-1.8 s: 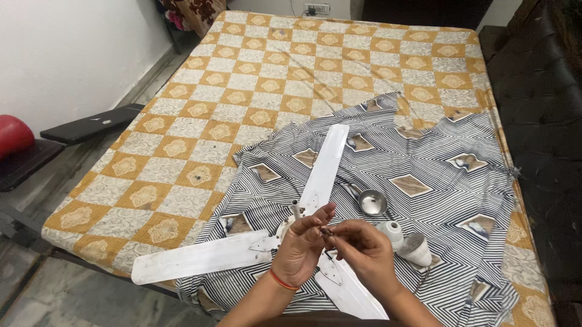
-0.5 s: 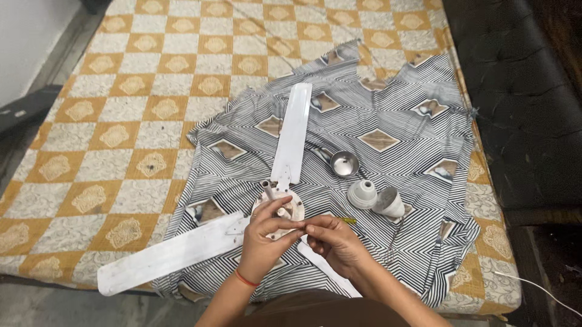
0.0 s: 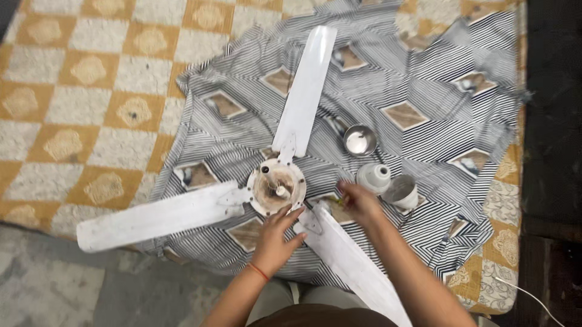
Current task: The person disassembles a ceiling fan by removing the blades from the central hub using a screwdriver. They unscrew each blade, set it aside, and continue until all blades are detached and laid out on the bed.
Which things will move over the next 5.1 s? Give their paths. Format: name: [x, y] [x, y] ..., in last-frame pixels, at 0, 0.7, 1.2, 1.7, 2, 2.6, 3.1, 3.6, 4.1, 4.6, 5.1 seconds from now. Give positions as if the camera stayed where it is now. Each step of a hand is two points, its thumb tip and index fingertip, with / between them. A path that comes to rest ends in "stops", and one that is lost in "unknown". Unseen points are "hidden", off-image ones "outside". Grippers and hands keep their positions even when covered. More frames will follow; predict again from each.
white fan blade: [356, 268] [356, 268] [343, 252] [427, 252] [465, 245] [425, 223] stops
yellow screwdriver: [338, 202] [338, 202] [338, 202] [338, 202] [338, 202] [338, 202] [354, 203] [343, 196] [285, 167] [294, 160] [311, 163]
small dark screw: [340, 185] [364, 142] hidden hidden hidden hidden hidden hidden hidden hidden hidden
left hand: [304, 237]/[301, 209] [295, 247]/[292, 237] [303, 249]/[299, 247] [357, 252]/[360, 239] [368, 263]/[370, 251] [314, 261]/[315, 253] [279, 272]/[279, 262] [244, 268]/[239, 251] [218, 207]/[220, 187] [226, 226]/[225, 191] [253, 241]/[239, 211]
right hand: [344, 184]/[342, 184] [350, 176]/[351, 171] [350, 242]/[354, 244] [453, 258]/[449, 256] [492, 240]/[487, 239] [429, 228]/[439, 223] [369, 209]/[369, 205] [342, 211]/[343, 206] [265, 181]/[278, 171] [279, 181]/[290, 165] [294, 185]/[304, 170]

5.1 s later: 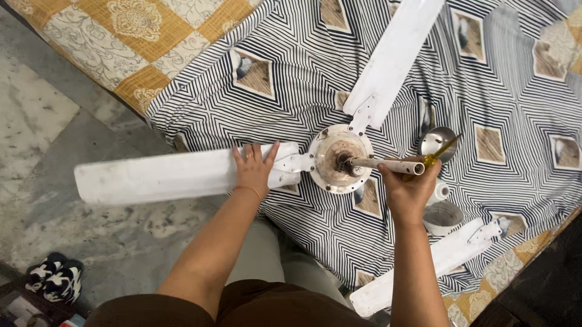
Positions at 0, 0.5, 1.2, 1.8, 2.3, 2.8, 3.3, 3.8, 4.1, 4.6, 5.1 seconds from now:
white ceiling fan with downrod: [340, 159] [353, 172] [361, 170] [358, 165] [343, 170] stops
yellow screwdriver: [433, 157] [428, 204] [437, 178] [353, 218] [338, 212] [332, 207] [318, 202] [321, 198] stops
small dark screw: [312, 169] [312, 169] [312, 169] [312, 169] [312, 169] [312, 169] [319, 185] stops
left hand: [267, 179]/[277, 139] [273, 193]/[283, 159] [284, 212]/[287, 164] [296, 221]/[289, 173] [301, 212]/[302, 171] [294, 206]/[306, 176] [290, 201]/[305, 179] [287, 197]/[306, 177] [287, 197]/[305, 176] [290, 201]/[305, 177] [288, 196]/[305, 175]
right hand: [382, 164]/[414, 158] [386, 201]/[413, 196] [397, 189]/[423, 182] [356, 227]/[356, 229] [336, 216]/[344, 215] [331, 210]/[339, 213] [321, 213]/[319, 211] [327, 202]/[332, 205] [318, 208]/[323, 196] [328, 209]/[325, 202] [325, 200]/[333, 206]

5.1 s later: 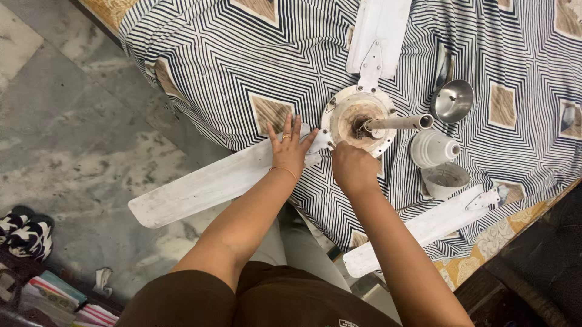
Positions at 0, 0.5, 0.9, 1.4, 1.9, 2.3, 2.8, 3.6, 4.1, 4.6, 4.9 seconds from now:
right hand: [338, 152]/[345, 159] [338, 152]/[334, 151] [339, 149]/[351, 159] [341, 162]/[336, 161] [339, 158]/[343, 160] [333, 155]/[348, 154] [336, 160]/[336, 160] [326, 135]/[334, 141] [328, 141]/[333, 142] [330, 143]/[336, 139] [324, 150]/[325, 139]

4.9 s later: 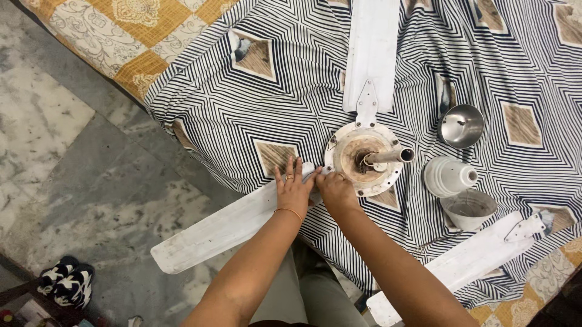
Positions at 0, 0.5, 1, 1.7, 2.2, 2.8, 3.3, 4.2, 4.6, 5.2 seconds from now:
small dark screw: hidden hidden [335, 189] outside outside outside outside outside outside [431, 180]
left hand: [305, 194]/[321, 167] [309, 199]/[321, 166] [310, 198]/[319, 163] outside/[430, 315] outside outside/[391, 316] outside outside outside [288, 225]/[295, 201]
right hand: [329, 189]/[328, 179] [332, 185]/[334, 181] [338, 194]/[337, 192] [418, 288]/[412, 277] outside/[418, 311] outside outside outside [362, 317]/[355, 298] [428, 173]/[422, 174]

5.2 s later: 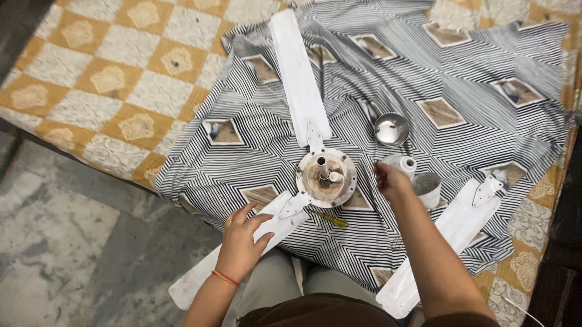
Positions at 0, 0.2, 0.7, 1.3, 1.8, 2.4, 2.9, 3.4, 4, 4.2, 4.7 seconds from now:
yellow screwdriver: [329, 218] [329, 218] [329, 218] [339, 220] [320, 200] [315, 200] [313, 197] [310, 194] [314, 196] [313, 195] [307, 196]
small dark screw: [376, 165] [385, 150] [387, 127] hidden hidden hidden hidden hidden hidden hidden hidden
left hand: [271, 236]/[270, 217] [288, 220]/[289, 205] [299, 208]/[298, 198] [304, 214]/[296, 188] [304, 215]/[301, 188] [296, 207]/[306, 190] [295, 207]/[305, 189] [298, 205]/[304, 188] [287, 207]/[281, 191] [301, 213]/[295, 194] [297, 215]/[302, 200]
right hand: [377, 161]/[374, 164] [387, 150]/[385, 152] [358, 193]/[359, 189] [340, 225]/[343, 218] [317, 202]/[320, 197] [313, 201]/[319, 198] [309, 196]/[312, 193] [310, 201]/[305, 197] [311, 194]/[319, 190] [315, 192]/[320, 194] [308, 206]/[307, 202]

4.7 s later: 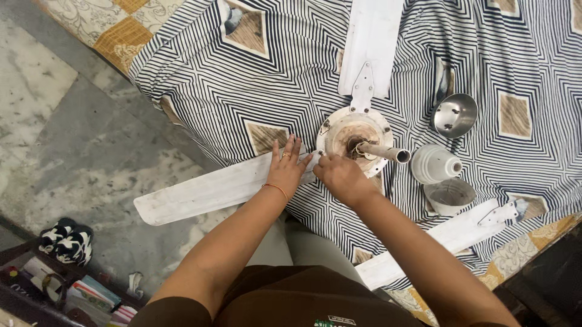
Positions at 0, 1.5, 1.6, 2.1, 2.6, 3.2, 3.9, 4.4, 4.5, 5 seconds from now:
right hand: [323, 175]/[323, 169] [329, 175]/[326, 172] [329, 176]/[326, 174] [331, 168]/[336, 170] [320, 174]/[325, 167] [331, 174]/[328, 167] [337, 173]/[336, 170] [332, 164]/[342, 167] [336, 167]/[341, 168] [328, 173]/[322, 165]

